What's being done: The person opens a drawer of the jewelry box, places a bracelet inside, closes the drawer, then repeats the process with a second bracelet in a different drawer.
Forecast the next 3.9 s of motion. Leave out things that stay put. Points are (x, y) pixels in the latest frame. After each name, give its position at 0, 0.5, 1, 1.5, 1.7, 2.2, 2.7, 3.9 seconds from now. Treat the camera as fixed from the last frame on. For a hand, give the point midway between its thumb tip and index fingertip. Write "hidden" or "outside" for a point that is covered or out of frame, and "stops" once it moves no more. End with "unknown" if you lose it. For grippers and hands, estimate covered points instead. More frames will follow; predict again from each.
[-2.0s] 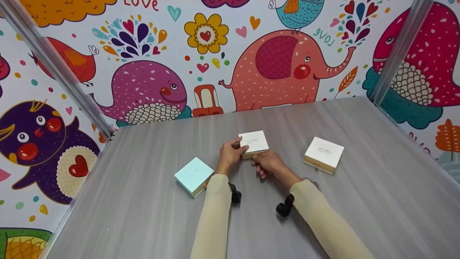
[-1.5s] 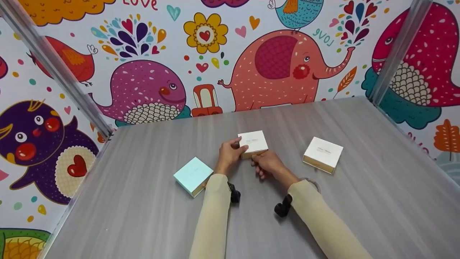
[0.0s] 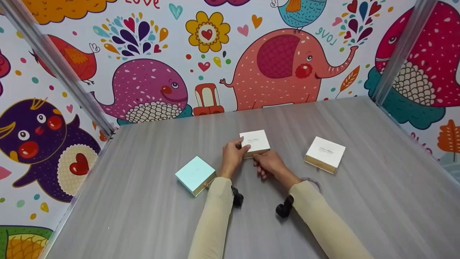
left hand: (246, 144) (246, 145) (246, 148) (248, 149) (252, 149) (276, 161) (299, 169) (316, 170)
right hand: (255, 165) (254, 165) (261, 160) (287, 152) (298, 149) (324, 147) (337, 146) (336, 150)

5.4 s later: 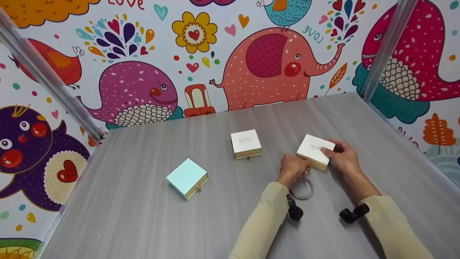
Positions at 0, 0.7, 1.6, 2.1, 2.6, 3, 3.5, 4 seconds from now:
left hand: (308, 170) (308, 171) (306, 174) (305, 175) (305, 177) (303, 179) (302, 181) (301, 184)

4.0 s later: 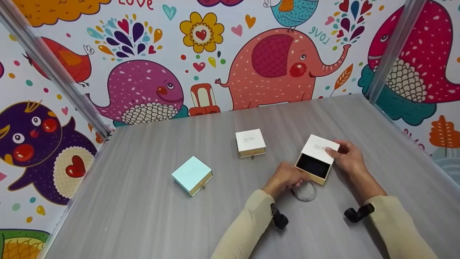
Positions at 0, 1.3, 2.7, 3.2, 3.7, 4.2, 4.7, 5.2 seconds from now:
silver bangle bracelet: (304, 190) (304, 190) (304, 190) (304, 190) (302, 196) (301, 197) (305, 189) (308, 176)
left hand: (305, 183) (303, 188) (291, 183) (291, 188) (289, 186) (290, 187) (293, 181) (295, 171)

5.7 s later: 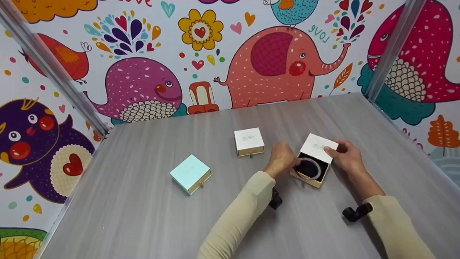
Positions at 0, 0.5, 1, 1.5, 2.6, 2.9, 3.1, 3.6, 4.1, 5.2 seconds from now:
left hand: (295, 165) (297, 163) (300, 163) (299, 158) (300, 162) (298, 166) (298, 171) (301, 180) (304, 187) (304, 187)

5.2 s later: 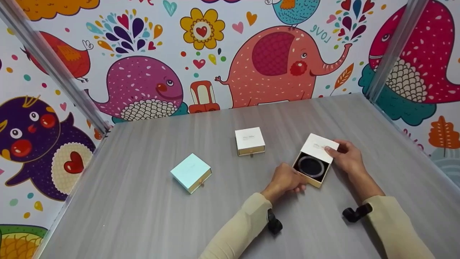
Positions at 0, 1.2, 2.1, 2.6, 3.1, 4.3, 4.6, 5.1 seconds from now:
white jewelry box with drawer: (316, 160) (317, 156) (318, 154) (318, 153) stops
left hand: (304, 187) (308, 180) (311, 175) (313, 174) (314, 172) stops

